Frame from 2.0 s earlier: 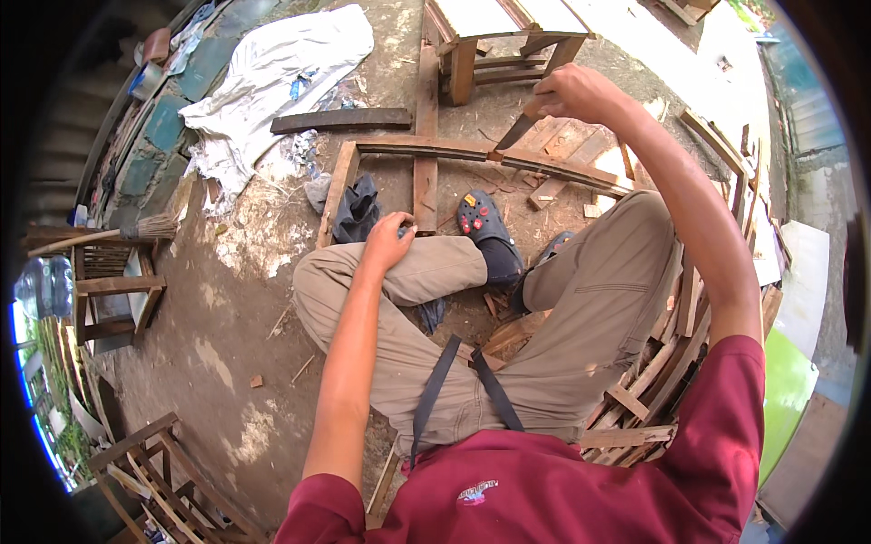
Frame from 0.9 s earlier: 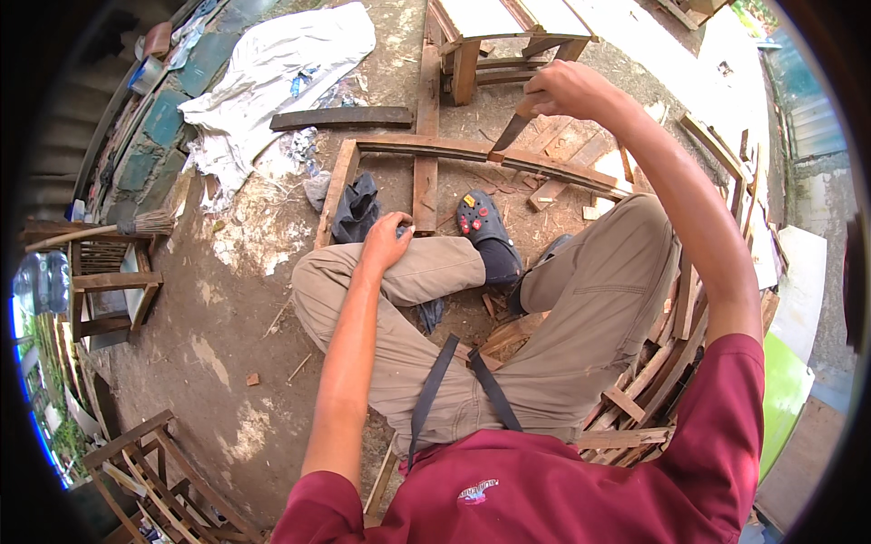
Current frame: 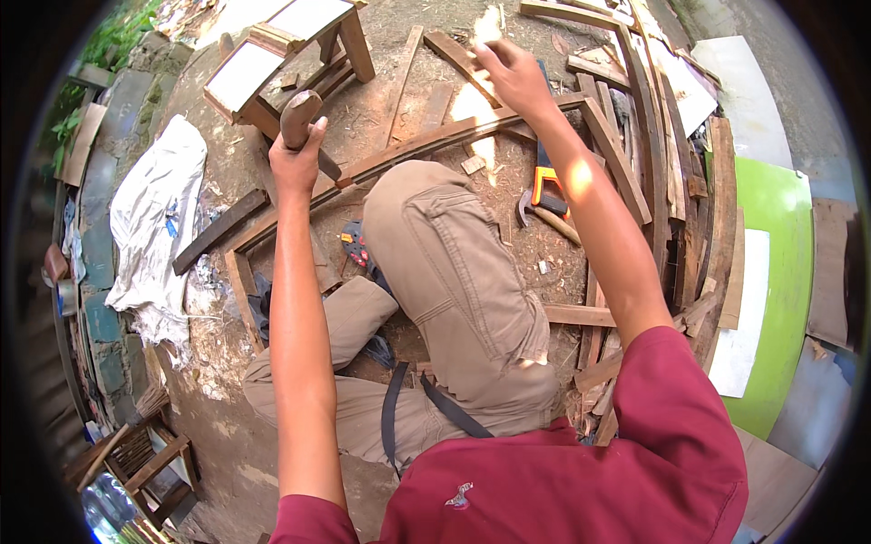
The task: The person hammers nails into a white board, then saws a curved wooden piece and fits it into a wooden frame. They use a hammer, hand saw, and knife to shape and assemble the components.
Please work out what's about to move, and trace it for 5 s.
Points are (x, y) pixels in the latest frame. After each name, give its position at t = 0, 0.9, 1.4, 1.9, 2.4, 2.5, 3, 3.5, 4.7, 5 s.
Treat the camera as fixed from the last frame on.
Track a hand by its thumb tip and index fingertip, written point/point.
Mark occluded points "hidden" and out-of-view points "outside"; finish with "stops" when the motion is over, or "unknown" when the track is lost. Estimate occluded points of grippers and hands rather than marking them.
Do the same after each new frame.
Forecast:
long knife with wooden handle: (310, 140) (295, 154) (286, 154) (296, 145) (289, 156) (286, 157) (287, 164) (290, 163) (294, 156) (297, 158)
claw hammer: (544, 218) (521, 147) (498, 91) (188, 110) (207, 131) (198, 120) (266, 127) (206, 134) (221, 124) (224, 116)
left hand: (323, 121)/(315, 129) (301, 115)/(299, 127) (292, 121)/(290, 129) (309, 107)/(302, 102) (290, 117)/(289, 120) (287, 120)/(286, 125) (284, 128)/(283, 139) (286, 124)/(288, 134) (293, 117)/(287, 114) (297, 119)/(290, 118)
right hand: (473, 49)/(474, 52) (549, 247)/(551, 248) (526, 127)/(538, 146) (281, 125)/(330, 114) (277, 138)/(321, 122) (268, 132)/(314, 118) (299, 149)/(339, 146) (265, 139)/(312, 132) (275, 130)/(325, 125) (283, 118)/(337, 126)

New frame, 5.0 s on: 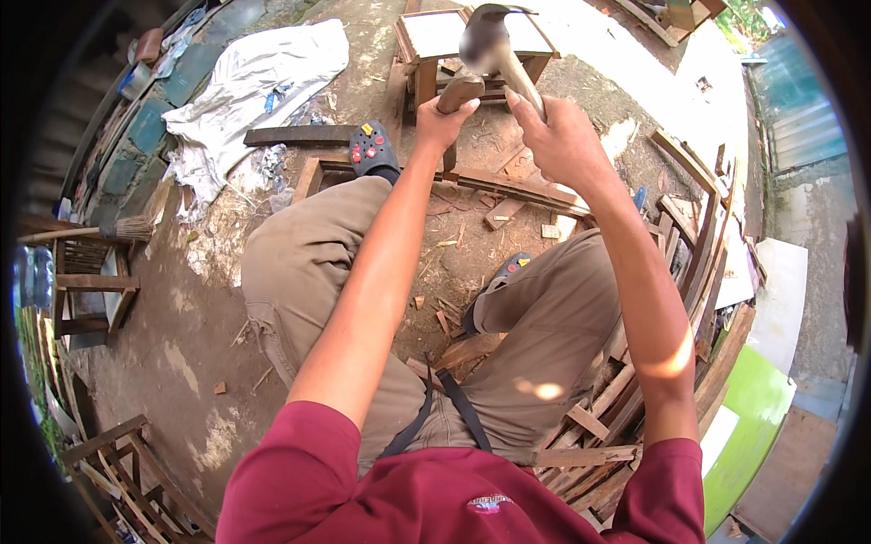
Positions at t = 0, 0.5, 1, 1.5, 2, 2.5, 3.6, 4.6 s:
long knife with wooden handle: (452, 129) (457, 134) (459, 122) (458, 125) (462, 129) (467, 118) (477, 115) (471, 121)
claw hammer: (506, 64) (502, 91) (517, 67) (537, 69) (517, 93) (524, 94) (573, 96) (535, 109)
left hand: (478, 102)/(469, 96) (487, 107)/(480, 98) (487, 108)/(479, 97) (486, 110)/(478, 101) (492, 113)/(487, 101) (487, 115)/(481, 103) (495, 118)/(489, 106) (492, 118)/(485, 111)
right hand: (511, 99)/(531, 136) (507, 111)/(531, 137) (503, 118)/(524, 142) (529, 109)/(541, 137) (513, 130)/(537, 154) (521, 122)/(535, 151) (546, 127)/(550, 152) (520, 136)/(536, 166)

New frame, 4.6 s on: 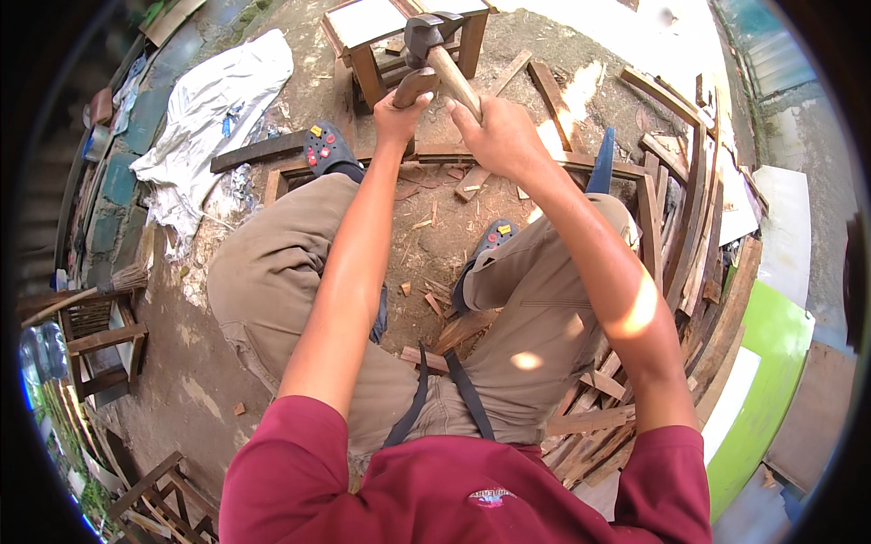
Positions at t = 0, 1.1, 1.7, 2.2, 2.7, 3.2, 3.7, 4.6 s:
long knife with wooden handle: (411, 98) (412, 106) (385, 164) (330, 85) (372, 95) (455, 81) (465, 155) (447, 107)
claw hammer: (446, 71) (481, 65) (533, 81) (654, 109) (578, 188) (532, 233) stops
U-shaped wooden frame: (449, 152) (449, 152) (449, 152) (449, 152) (449, 152) (449, 152) (449, 152) (424, 155)
left hand: (431, 90)/(424, 84) (430, 108)/(421, 103) (362, 99)/(363, 117) (347, 20)/(333, 25) (412, 45)/(402, 36) (481, 75)/(478, 56) (488, 192)/(512, 140) (410, 145)/(407, 149)
right hand: (450, 103)/(478, 129) (478, 96)/(494, 129) (527, 101)/(532, 128) (627, 133)/(644, 168) (544, 241)/(548, 250) (457, 101)/(461, 88) (495, 145)/(481, 169) (487, 88)/(483, 73)

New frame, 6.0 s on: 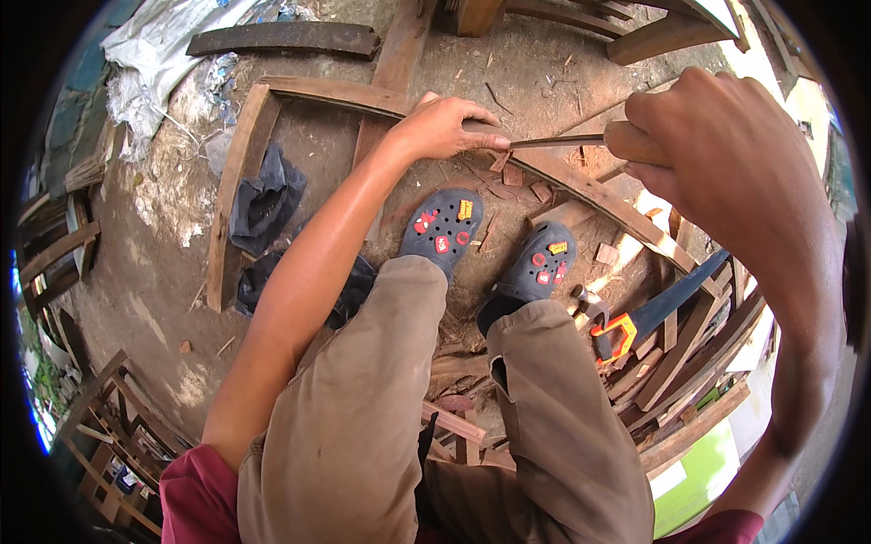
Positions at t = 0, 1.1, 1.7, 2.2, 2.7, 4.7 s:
long knife with wooden handle: (582, 140) (590, 144) (586, 189) (618, 217) (617, 251) (577, 295)
U-shaped wooden frame: (517, 154) (527, 157) (509, 149) (510, 149) (543, 167) (535, 162)
left hand: (501, 150)/(491, 126) (503, 148)/(487, 124) (458, 144)/(484, 120) (450, 138)/(473, 116) (449, 144)/(484, 111) (454, 145)/(473, 120)
right hand: (658, 159)/(680, 147) (651, 157)/(665, 139) (670, 251)/(670, 214) (624, 302)/(636, 291) (587, 304)/(595, 304) (591, 224)/(635, 206)

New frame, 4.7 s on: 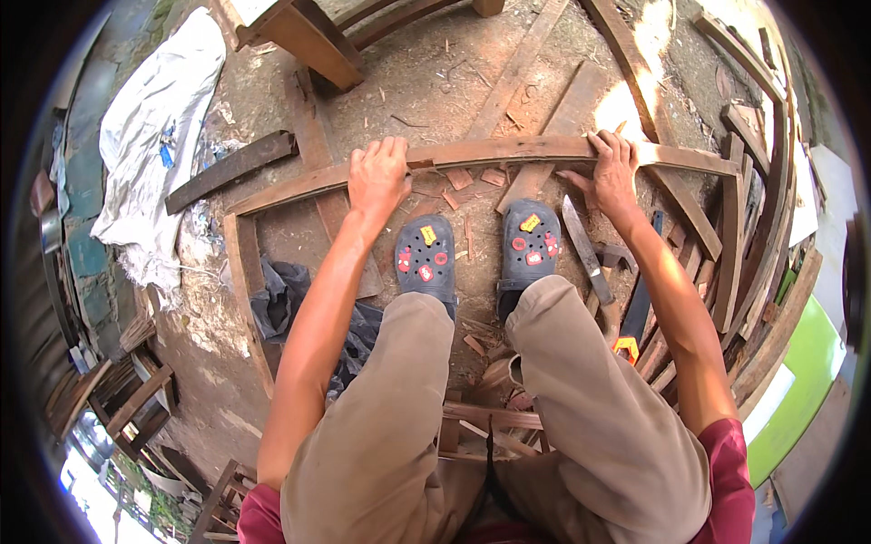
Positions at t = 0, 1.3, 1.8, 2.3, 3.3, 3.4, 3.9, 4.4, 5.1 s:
U-shaped wooden frame: (476, 150) (464, 137) (472, 168) (475, 171) (473, 165) (476, 168) (471, 175) (477, 180) (484, 175)
left hand: (401, 177)/(400, 149) (395, 164)/(391, 150) (411, 194)/(407, 168) (410, 196)/(406, 168) (407, 189)/(406, 169) (406, 194)/(408, 164) (405, 198)/(409, 163) (415, 205)/(414, 168) (404, 204)/(401, 167)
right hand: (566, 172)/(592, 132) (603, 133)/(602, 115) (621, 166)/(609, 144) (616, 171)/(608, 145) (614, 186)/(624, 147) (616, 214)/(630, 180) (578, 187)/(596, 152) (579, 187)/(585, 151) (592, 191)/(608, 158)

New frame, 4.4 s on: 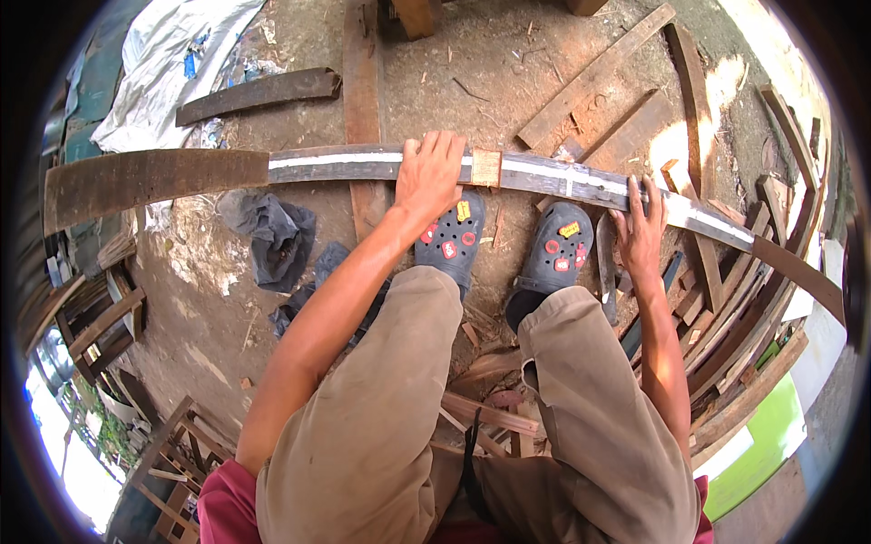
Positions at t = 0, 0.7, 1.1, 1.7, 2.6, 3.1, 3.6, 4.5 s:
long knife with wooden handle: (606, 269) (606, 269) (596, 281) (640, 286) hidden (630, 458) (640, 437) (646, 462)
U-shaped wooden frame: (520, 173) (532, 170) (533, 164) (522, 168) outside outside outside outside
left hand: (449, 181)/(461, 142) (437, 177)/(445, 138) (456, 180)/(453, 130) (234, 164)/(209, 179) unknown
right hand: (615, 209)/(632, 178) (629, 218)/(654, 193) (617, 330)/(636, 322) (615, 346)/(628, 339) unknown

